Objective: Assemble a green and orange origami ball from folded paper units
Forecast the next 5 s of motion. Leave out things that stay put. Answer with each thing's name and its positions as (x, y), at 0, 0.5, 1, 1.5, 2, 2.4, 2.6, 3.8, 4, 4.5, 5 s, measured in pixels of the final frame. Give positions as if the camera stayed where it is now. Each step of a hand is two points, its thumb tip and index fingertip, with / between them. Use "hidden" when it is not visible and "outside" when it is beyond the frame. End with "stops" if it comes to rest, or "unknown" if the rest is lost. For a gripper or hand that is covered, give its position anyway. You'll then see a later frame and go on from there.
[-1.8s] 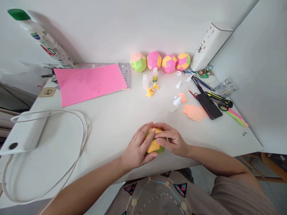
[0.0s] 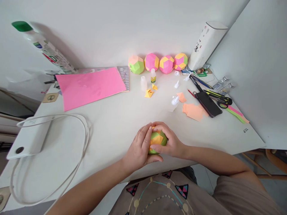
green and orange origami ball: (157, 142) (160, 138) (153, 129) (152, 126) (151, 132) (151, 135) (151, 136) (152, 143) stops
left hand: (163, 162)/(155, 128) (158, 154)/(155, 124) (154, 141)/(143, 119) (149, 135)/(142, 116) (156, 147)/(146, 121) (153, 145)/(148, 123) (153, 146)/(149, 124) (152, 145)/(155, 131) stops
right hand: (152, 148)/(152, 132) (163, 129)/(157, 122) (160, 132)/(157, 117) (162, 132)/(160, 111) (162, 136)/(155, 122) (161, 137)/(154, 127) (160, 140)/(154, 131) (156, 144)/(155, 140) stops

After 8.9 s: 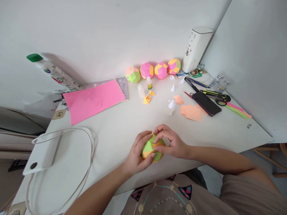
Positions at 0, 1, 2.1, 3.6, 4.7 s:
left hand: (154, 152)/(155, 136) (154, 152)/(155, 135) (154, 151)/(155, 136) (153, 152)/(154, 136) (158, 159)/(154, 133)
right hand: (155, 149)/(156, 144) (154, 149)/(156, 144) (155, 149)/(156, 144) (155, 149)/(156, 144) (158, 139)/(157, 140)

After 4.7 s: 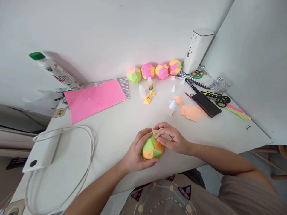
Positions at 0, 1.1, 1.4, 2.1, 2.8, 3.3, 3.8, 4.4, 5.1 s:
green and orange origami ball: (152, 145) (151, 145) (152, 146) (151, 145) (150, 141) (150, 142) (146, 138) (155, 162) (148, 161)
black-handled scissors: (219, 100) (219, 100) (219, 100) (219, 100) (219, 100) (219, 100) (199, 108) (158, 123) (148, 130)
left hand: (158, 159)/(154, 133) (160, 159)/(154, 134) (161, 160)/(155, 135) (159, 156)/(152, 132) (155, 148)/(149, 130) (154, 148)/(148, 131) (155, 146)/(144, 130) (158, 181)/(160, 143) (151, 177)/(153, 135)
right hand: (159, 138)/(157, 140) (160, 147)/(161, 146) (164, 150)/(162, 151) (163, 149)/(160, 148) (179, 124)/(174, 123) (204, 96)/(199, 93) unknown

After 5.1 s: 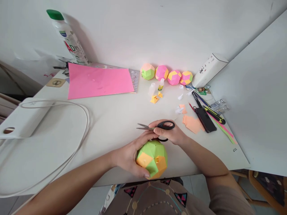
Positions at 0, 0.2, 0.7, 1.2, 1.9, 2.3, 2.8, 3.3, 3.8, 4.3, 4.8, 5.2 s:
green and orange origami ball: (152, 159) (151, 151) (150, 143) (149, 145) (151, 145) (151, 147) (152, 154) (151, 156) (149, 161) stops
black-handled scissors: (157, 129) (177, 132) (182, 147) (179, 150) (179, 150) (178, 148) (175, 151) (175, 152) (179, 152) (178, 159) (179, 160) (178, 161)
left hand: (151, 176)/(162, 135) (151, 169)/(161, 138) (151, 160)/(159, 133) (151, 162)/(160, 135) (152, 165)/(157, 132) (149, 159)/(159, 129) (150, 161)/(161, 136) (151, 163)/(161, 141) (147, 168)/(161, 145) (148, 169)/(161, 148) stops
right hand: (156, 131)/(152, 127) (172, 137)/(168, 129) (182, 148)/(175, 153) (183, 151)/(172, 157) (179, 150)/(172, 154) (178, 149)/(170, 151) (174, 152)/(167, 154) (175, 155)/(166, 156) (177, 154)/(172, 157) (181, 161)/(170, 162) (178, 161)/(170, 163) (178, 163)/(170, 165)

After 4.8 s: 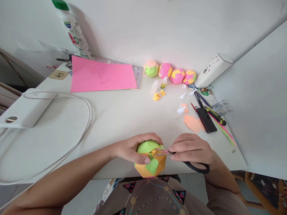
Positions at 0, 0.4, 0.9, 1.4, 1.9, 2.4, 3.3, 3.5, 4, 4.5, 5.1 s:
green and orange origami ball: (150, 159) (150, 158) (151, 159) (151, 136) (154, 141) (154, 141) (151, 153) (152, 153) (152, 153) (152, 150) (153, 151)
black-handled scissors: (180, 157) (179, 158) (180, 157) (171, 127) (166, 124) stops
translucent glue bottle with white nozzle: (178, 112) (178, 112) (178, 112) (178, 112) (178, 112) (178, 115) (174, 118) (171, 119) (171, 128) (172, 123) (171, 123)
left hand: (150, 164)/(163, 146) (149, 163)/(162, 145) (149, 166)/(163, 145) (151, 146)/(155, 125) (148, 144)/(155, 125) (152, 145)/(157, 127) (145, 145)/(161, 135) (146, 144)/(161, 135) (146, 145)/(161, 135) (145, 144)/(161, 132) (146, 144)/(160, 132)
right hand: (179, 158)/(171, 160) (180, 160)/(171, 162) (179, 158)/(172, 160) (175, 129)/(167, 127) (184, 124)/(184, 119) (174, 118)/(177, 111) (172, 114)/(172, 112) (169, 114)/(170, 112) (170, 131)/(171, 121) (174, 121)/(174, 114) (172, 122)/(173, 115)

